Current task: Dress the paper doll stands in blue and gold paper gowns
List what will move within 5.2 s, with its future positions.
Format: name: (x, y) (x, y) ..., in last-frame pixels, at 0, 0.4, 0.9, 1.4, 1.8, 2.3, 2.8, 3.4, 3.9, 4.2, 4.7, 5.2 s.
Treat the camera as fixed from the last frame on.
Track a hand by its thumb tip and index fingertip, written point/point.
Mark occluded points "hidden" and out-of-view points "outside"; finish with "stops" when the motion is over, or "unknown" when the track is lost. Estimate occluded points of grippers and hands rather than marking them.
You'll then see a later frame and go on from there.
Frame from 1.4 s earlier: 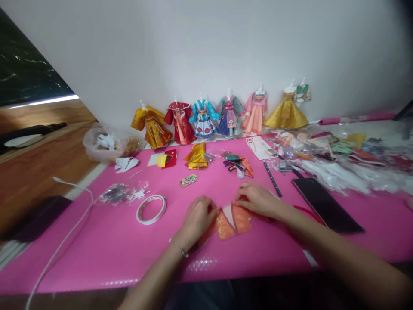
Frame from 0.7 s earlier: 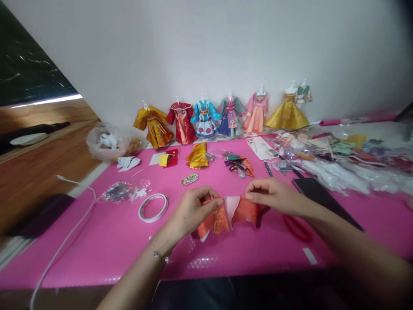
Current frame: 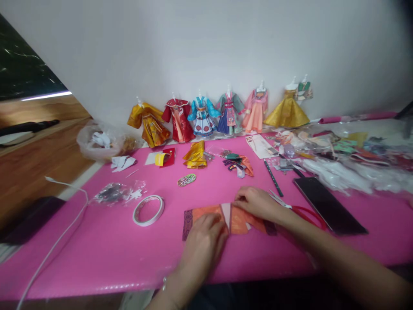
left hand: (224, 230)/(226, 227) (229, 245)/(230, 225) (230, 245)/(230, 225) (241, 250)/(241, 226) (250, 256)/(248, 231) (251, 257)/(249, 234) (201, 239)/(206, 231) (193, 259)/(197, 246) (185, 251)/(189, 248) (184, 242)/(188, 243) (182, 236)/(184, 244) (182, 235)/(184, 244)
right hand: (235, 201)/(236, 203) (243, 217)/(243, 222) (247, 224)/(251, 230) (256, 211)/(256, 214) (259, 201)/(263, 204) (258, 192)/(260, 196) (238, 223)/(240, 229) (232, 224)/(236, 230) (234, 228)/(238, 235) stops

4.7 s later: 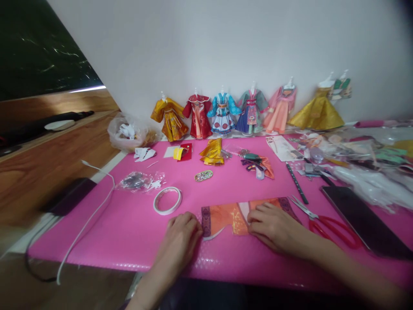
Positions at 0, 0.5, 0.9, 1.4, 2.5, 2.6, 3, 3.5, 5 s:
orange paper gown top with purple cuffs: (241, 217) (241, 218) (241, 217) (243, 216) (239, 207) (239, 207) (240, 206) (239, 202) (264, 196)
left hand: (199, 228)/(201, 236) (199, 227)/(200, 236) (207, 231)/(209, 234) (241, 236)/(239, 211) (232, 210)/(235, 201) (235, 216)/(236, 201) (240, 224)/(242, 206) (241, 229)/(247, 207) unknown
right hand: (252, 228)/(255, 237) (252, 228)/(256, 237) (252, 228)/(255, 237) (252, 228)/(252, 234) (260, 200)/(253, 200) (258, 204)/(249, 203) (255, 212)/(243, 204) (254, 216)/(241, 206) (273, 150)/(275, 148)

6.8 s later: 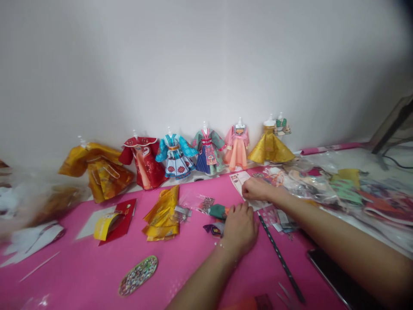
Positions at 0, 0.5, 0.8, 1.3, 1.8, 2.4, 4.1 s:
right hand: (244, 196)/(245, 194) (236, 196)/(236, 189) (239, 195)/(238, 190) (241, 194)/(243, 191) (246, 185)/(247, 181) (234, 178)/(236, 176) (236, 170)/(238, 168)

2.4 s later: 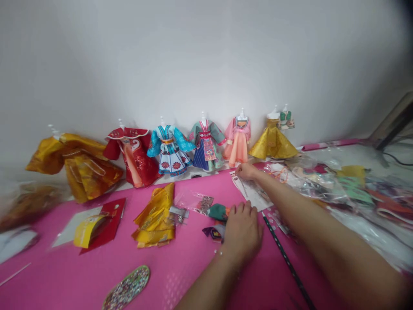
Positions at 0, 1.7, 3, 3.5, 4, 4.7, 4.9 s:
left hand: (264, 223)/(258, 209) (265, 223)/(258, 210) (275, 216)/(267, 210) (241, 190)/(240, 184) (244, 194)/(244, 185) (246, 195)/(245, 187) (246, 197)/(245, 187)
right hand: (234, 174)/(235, 172) (236, 166)/(237, 164) (238, 166)/(238, 165) (237, 169)/(236, 167) (237, 168)/(237, 167) (241, 167)/(239, 169) (242, 167)/(241, 170)

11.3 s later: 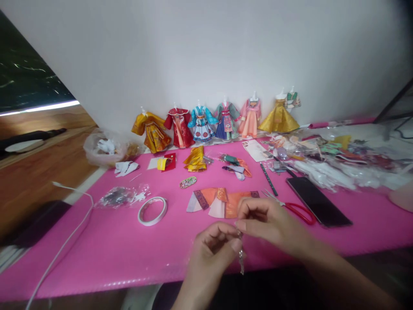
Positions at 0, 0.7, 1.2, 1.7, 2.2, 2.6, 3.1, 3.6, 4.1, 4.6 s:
small silver chain ornament: (241, 255) (236, 238) (236, 235) (238, 235) (242, 240) (242, 242) (231, 259) (227, 258) (224, 256) (239, 247)
left hand: (244, 239)/(239, 242) (235, 234)/(233, 247) (236, 240)/(235, 233) (238, 237)/(233, 249) (242, 239)/(235, 252) (237, 242)/(235, 254) (236, 254)/(240, 265) (233, 248)/(243, 262) (235, 249)/(239, 262) (239, 248)/(234, 257)
right hand: (235, 227)/(244, 231) (235, 232)/(240, 235) (237, 234)/(244, 239) (239, 234)/(242, 236) (241, 233)/(243, 239) (244, 235)/(244, 242) (249, 247)/(252, 253) (253, 243)/(253, 249) (246, 241)/(239, 240) (237, 246)/(243, 248)

